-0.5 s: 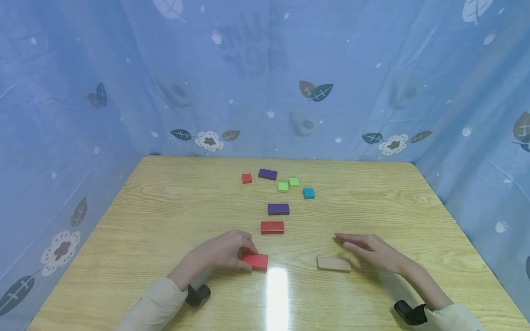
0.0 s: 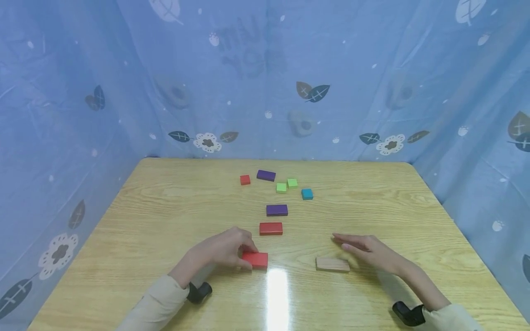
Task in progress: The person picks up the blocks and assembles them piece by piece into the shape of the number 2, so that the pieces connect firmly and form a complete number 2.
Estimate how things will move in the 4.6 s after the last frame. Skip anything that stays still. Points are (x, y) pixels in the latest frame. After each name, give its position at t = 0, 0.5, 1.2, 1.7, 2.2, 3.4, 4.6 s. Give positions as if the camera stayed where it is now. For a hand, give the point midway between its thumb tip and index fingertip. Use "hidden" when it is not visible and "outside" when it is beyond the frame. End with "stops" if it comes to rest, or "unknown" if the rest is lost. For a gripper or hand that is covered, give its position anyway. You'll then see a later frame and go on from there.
red rectangular block: (255, 260) (259, 259) (264, 257) (267, 257) (271, 258) stops
left hand: (256, 265) (260, 264) (264, 262) (268, 262) (272, 262) stops
right hand: (342, 241) (341, 242) (341, 242) (341, 243) (340, 244) (339, 249) (333, 266)

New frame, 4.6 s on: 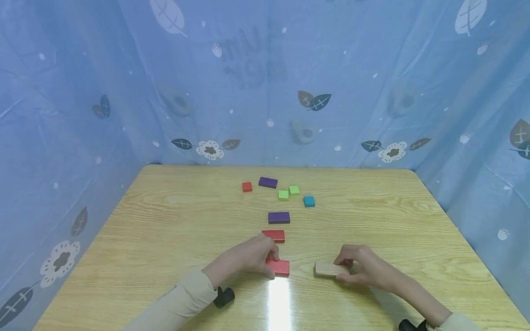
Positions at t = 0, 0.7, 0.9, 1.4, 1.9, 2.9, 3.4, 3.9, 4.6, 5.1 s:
plain wooden rectangular block: (331, 269) (319, 272) (316, 272) (312, 272) (308, 272) (306, 271) stops
right hand: (336, 275) (325, 277) (323, 277) (318, 277) (313, 277) (310, 277) (302, 275) (292, 276) (287, 273) (287, 272)

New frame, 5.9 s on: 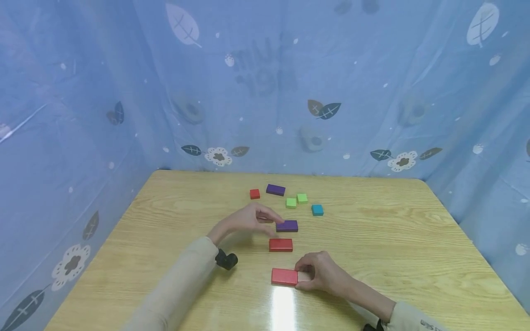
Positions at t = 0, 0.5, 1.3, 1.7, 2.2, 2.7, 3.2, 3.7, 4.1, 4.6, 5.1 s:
red rectangular block: (281, 245) (281, 245) (281, 246) (282, 247) (287, 244) (288, 253) (289, 257) stops
left hand: (280, 230) (281, 236) (286, 251) (283, 248) (287, 245) (289, 254) (289, 258) (290, 259) (289, 257) (283, 254) (281, 252)

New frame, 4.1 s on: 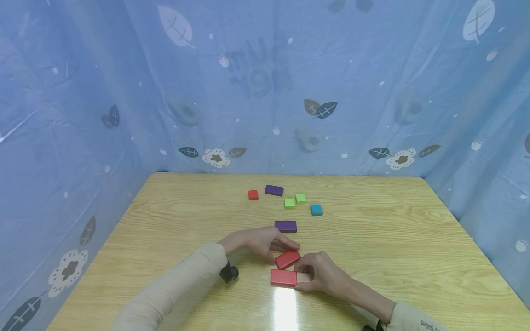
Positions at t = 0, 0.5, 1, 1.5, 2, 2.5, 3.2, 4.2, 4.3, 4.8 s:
left hand: (288, 258) (282, 255) (279, 253) (283, 264) (282, 268) stops
right hand: (296, 284) (296, 284) (296, 284) (295, 283) (295, 283) (295, 282) (310, 234) (294, 209) (292, 213) (286, 220)

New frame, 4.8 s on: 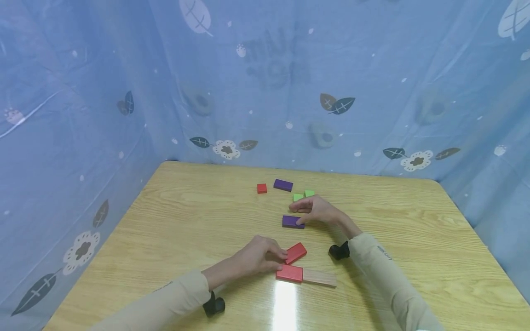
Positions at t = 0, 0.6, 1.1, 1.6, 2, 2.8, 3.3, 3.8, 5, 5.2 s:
purple rectangular block: (293, 222) (293, 221) (306, 214) (313, 221) (316, 232) (315, 239) stops
right hand: (295, 216) (293, 223) (307, 216) (314, 224) (317, 236) (315, 242) (311, 243) (311, 242) (320, 199) (329, 186)

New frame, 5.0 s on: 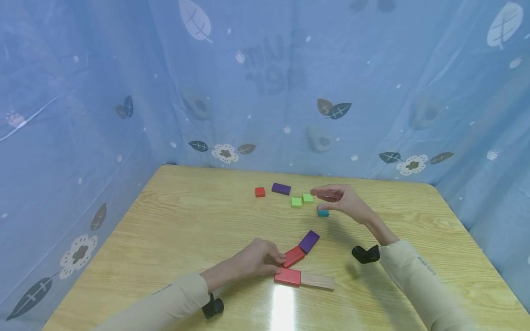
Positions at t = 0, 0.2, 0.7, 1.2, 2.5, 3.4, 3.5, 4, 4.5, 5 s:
small teal square block: (323, 211) (323, 211) (323, 211) (323, 211) (322, 201) (317, 226) stops
right hand: (318, 201) (326, 189) (339, 188) (331, 200) (326, 202) (321, 228) stops

